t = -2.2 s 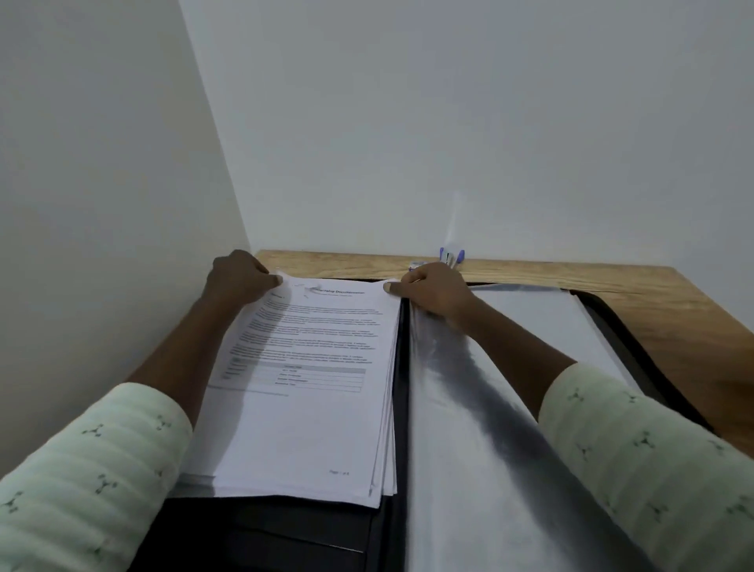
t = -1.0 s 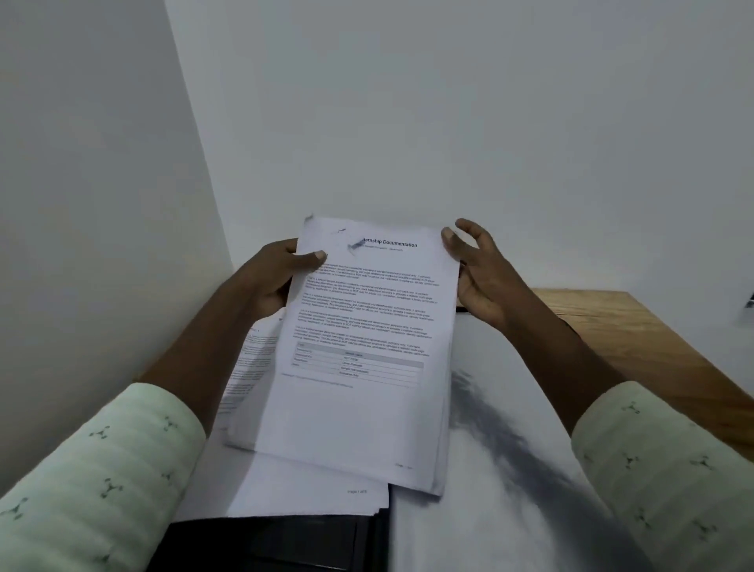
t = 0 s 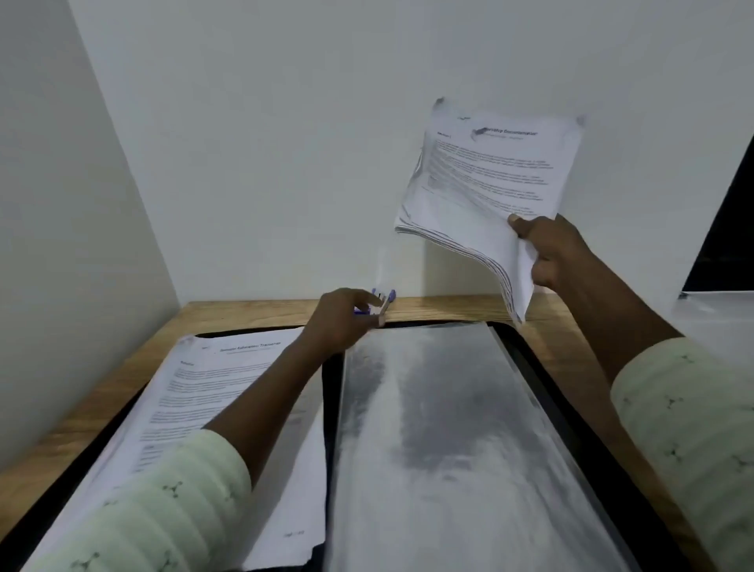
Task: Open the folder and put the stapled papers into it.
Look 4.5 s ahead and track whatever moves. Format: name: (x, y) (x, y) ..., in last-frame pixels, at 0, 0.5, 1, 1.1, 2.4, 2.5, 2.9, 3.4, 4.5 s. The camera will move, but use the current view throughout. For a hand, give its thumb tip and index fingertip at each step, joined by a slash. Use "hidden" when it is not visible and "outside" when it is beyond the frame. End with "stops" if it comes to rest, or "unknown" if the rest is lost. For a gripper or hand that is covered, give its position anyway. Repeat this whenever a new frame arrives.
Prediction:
stapled internship documentation papers: (489, 195) (491, 228) (482, 236) (479, 237) (446, 234) (435, 207) (442, 189) (455, 180) (437, 234)
left hand: (381, 316)/(379, 303) (407, 334)/(398, 331) (401, 331)/(400, 318) (401, 335)/(405, 319) (405, 342)/(413, 336) (398, 342)/(415, 343) (413, 336)/(433, 337) (411, 333)/(440, 325) (365, 332)/(358, 330)
right hand: (505, 217)/(510, 207) (489, 268)/(481, 262) (491, 273)/(485, 264) (492, 275)/(484, 265) (474, 252)/(467, 245) (471, 228)/(466, 218) (463, 215)/(470, 202) (468, 219)/(477, 204) (459, 244)/(459, 224)

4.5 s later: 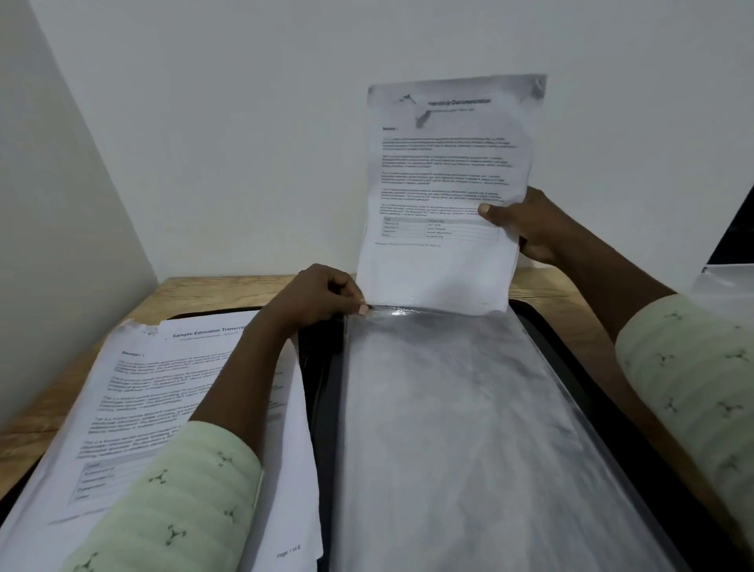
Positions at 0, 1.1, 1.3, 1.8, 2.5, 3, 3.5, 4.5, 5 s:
stapled internship documentation papers: (448, 200) (429, 249) (429, 244) (431, 250) (435, 258) (439, 283) (455, 316) (466, 372) (477, 410)
left hand: (366, 313)/(359, 310) (423, 310)/(429, 308) (490, 322)/(478, 315) (504, 292)/(495, 293) (359, 309)/(383, 312) (429, 317)/(415, 312) (454, 316)/(449, 309) (444, 304)/(448, 298) (447, 301)/(449, 293)
right hand: (474, 211)/(473, 189) (469, 268)/(456, 237) (468, 266)/(457, 232) (486, 270)/(468, 245) (475, 245)/(472, 234) (466, 258)/(462, 257) (475, 265)/(469, 265) (479, 278)/(467, 280) (465, 297)/(457, 299)

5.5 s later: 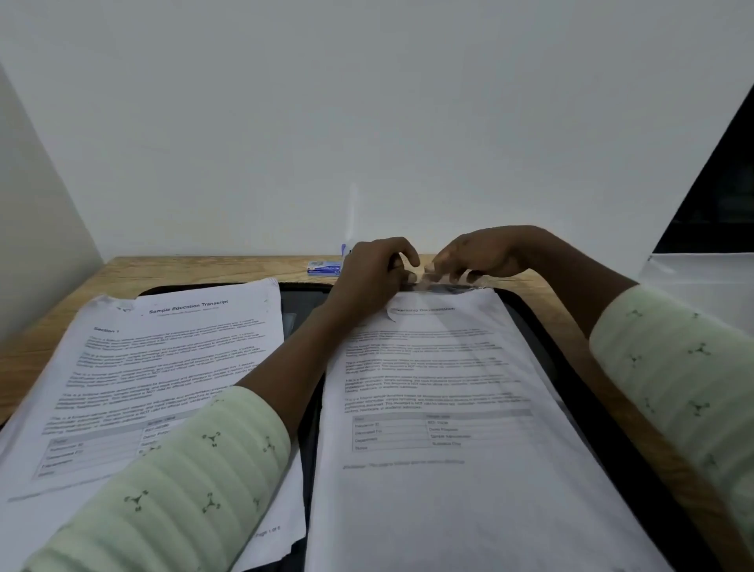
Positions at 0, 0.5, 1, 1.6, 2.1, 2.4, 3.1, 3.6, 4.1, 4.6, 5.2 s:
stapled internship documentation papers: (448, 425) (447, 426) (442, 422) (453, 431) (178, 422) (156, 409) stops
stapled education transcript papers: (159, 395) (159, 395) (172, 416) (134, 419) outside outside (413, 398) (480, 256) (568, 100) (471, 160) (453, 169)
left hand: (402, 273)/(412, 268) (409, 272)/(412, 258) (176, 287)/(123, 272) (118, 280)/(111, 281) outside outside (323, 263)/(328, 258) (350, 247)/(362, 256) (409, 311)/(395, 297) (396, 293)/(407, 293) (410, 301)/(397, 292)
right hand: (431, 270)/(428, 291) (480, 290)/(482, 271) (467, 288)/(450, 310) (441, 260)/(424, 287) (208, 204)/(200, 234) (239, 356)/(220, 358) (440, 276)/(429, 274) (511, 203)/(512, 199) (557, 145)/(554, 146) (502, 155)/(507, 148) (490, 156)/(498, 147)

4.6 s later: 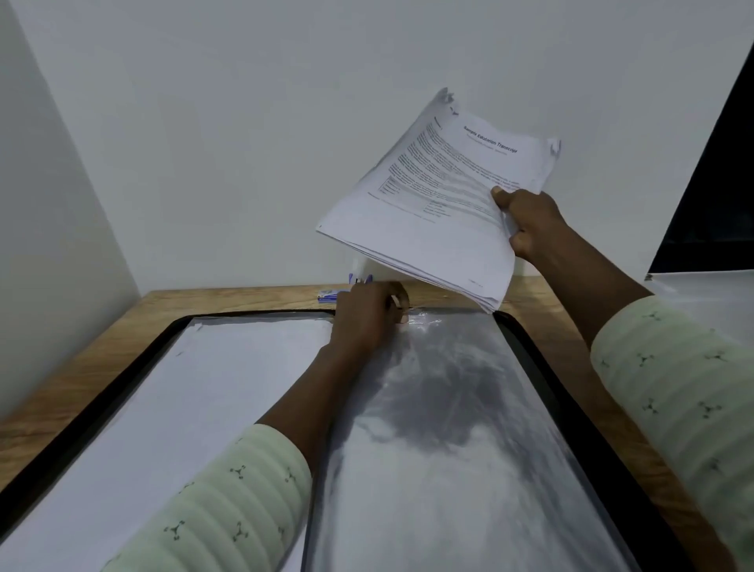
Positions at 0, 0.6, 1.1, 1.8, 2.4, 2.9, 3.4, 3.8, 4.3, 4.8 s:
stapled education transcript papers: (448, 200) (435, 208) (454, 157) (441, 170) (449, 177) (430, 236) (434, 223) (411, 256) (409, 271) (407, 282)
left hand: (396, 316)/(405, 315) (410, 323)/(397, 315) (403, 318)/(417, 319) (423, 323)/(433, 318) (430, 321)/(442, 305) (404, 315)/(407, 318) (394, 323)/(388, 312) (370, 316)/(362, 315) (408, 303)/(396, 259) (461, 329)/(450, 322)
right hand: (485, 191)/(490, 185) (475, 192)/(481, 185) (504, 144)/(514, 135) (493, 149)/(504, 139) (493, 163)/(506, 153) (454, 241)/(448, 220) (459, 274)/(448, 254) (449, 301)/(431, 283) (457, 274)/(455, 270) (456, 278)/(456, 274)

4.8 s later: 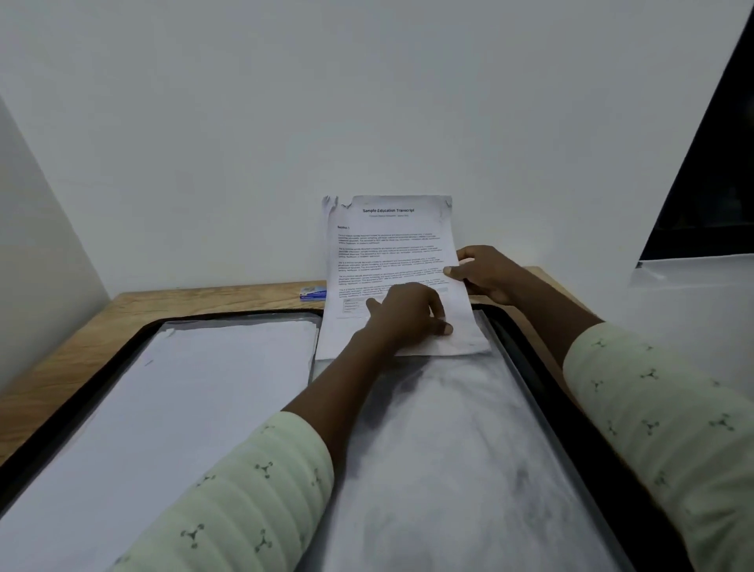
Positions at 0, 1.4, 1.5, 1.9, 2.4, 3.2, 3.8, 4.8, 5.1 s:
stapled education transcript papers: (395, 277) (411, 335) (417, 348) (421, 366) (425, 408) (432, 439) (436, 456) (435, 459) (439, 490)
left hand: (451, 325)/(440, 318) (381, 305)/(390, 310) (383, 306)/(392, 312) (387, 311)/(395, 318) (387, 310)/(394, 315) (401, 314)/(383, 317) (384, 310)/(368, 302) (211, 392)/(198, 365) (186, 385)/(175, 367)
right hand: (445, 272)/(445, 267) (443, 281)/(440, 271) (449, 290)/(440, 279) (423, 270)/(421, 272) (436, 294)/(429, 298) (400, 295)/(414, 321) (404, 311)/(419, 323) (477, 357)/(514, 367) (460, 379)/(453, 380)

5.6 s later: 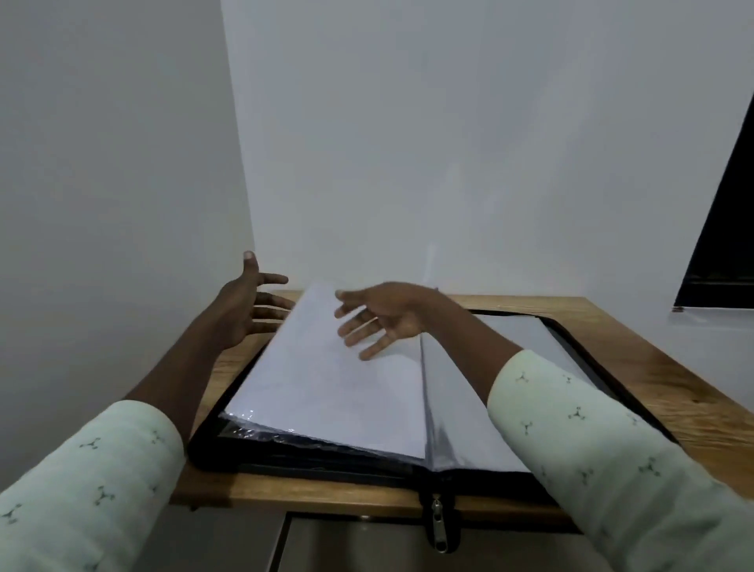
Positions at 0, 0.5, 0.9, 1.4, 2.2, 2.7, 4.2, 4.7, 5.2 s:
stapled internship documentation papers: (342, 377) (352, 375) (352, 375) (352, 375) (352, 375) (352, 375) (352, 375) (374, 349) hidden
stapled education transcript papers: (342, 372) (352, 375) (352, 375) (352, 375) (352, 375) (352, 375) (352, 375) (374, 349) hidden
black zip folder with clear sleeves: (424, 395) (424, 395) (424, 395) (424, 395) (424, 395) (424, 395) (424, 395) (445, 377) (476, 369)
left hand: (260, 255)/(290, 287) (337, 323)/(339, 323) (376, 321)/(379, 323) (361, 329)/(367, 329) (318, 246)/(338, 283) (274, 338)/(291, 312) (308, 323)/(274, 317) (301, 248)/(292, 265) (463, 168)/(457, 186)
right hand: (333, 301)/(339, 323) (411, 321)/(414, 326) (484, 339)/(526, 321) (490, 317)/(514, 329) (370, 279)/(362, 282) (364, 328)/(375, 313) (364, 375)/(367, 348) (434, 333)/(435, 328) (547, 221)/(502, 252)

